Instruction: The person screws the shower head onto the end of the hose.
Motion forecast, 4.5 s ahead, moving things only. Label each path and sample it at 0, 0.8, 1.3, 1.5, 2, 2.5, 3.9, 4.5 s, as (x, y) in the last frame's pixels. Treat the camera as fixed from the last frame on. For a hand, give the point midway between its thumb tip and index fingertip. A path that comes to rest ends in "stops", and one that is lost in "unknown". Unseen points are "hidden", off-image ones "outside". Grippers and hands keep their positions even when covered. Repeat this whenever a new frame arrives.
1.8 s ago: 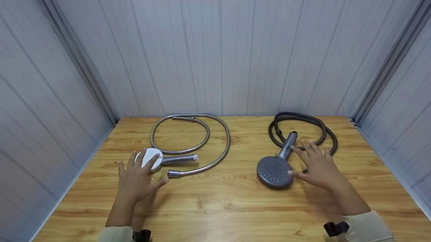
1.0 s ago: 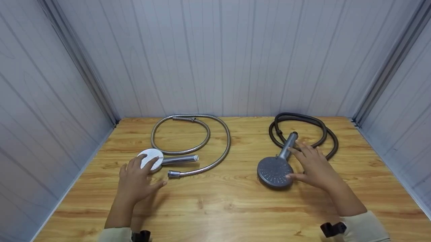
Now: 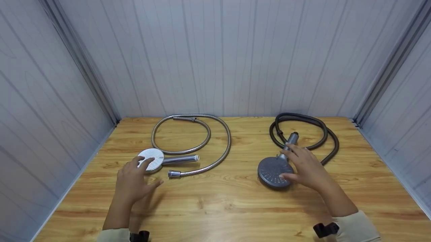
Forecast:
right hand: (278, 163) (270, 165) (264, 168) (260, 169) (254, 170) (249, 171) (233, 174) (226, 175)

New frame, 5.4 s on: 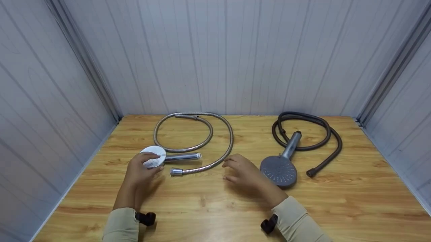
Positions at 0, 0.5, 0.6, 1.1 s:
right hand: (221, 171) (218, 169) (217, 169) (212, 169)

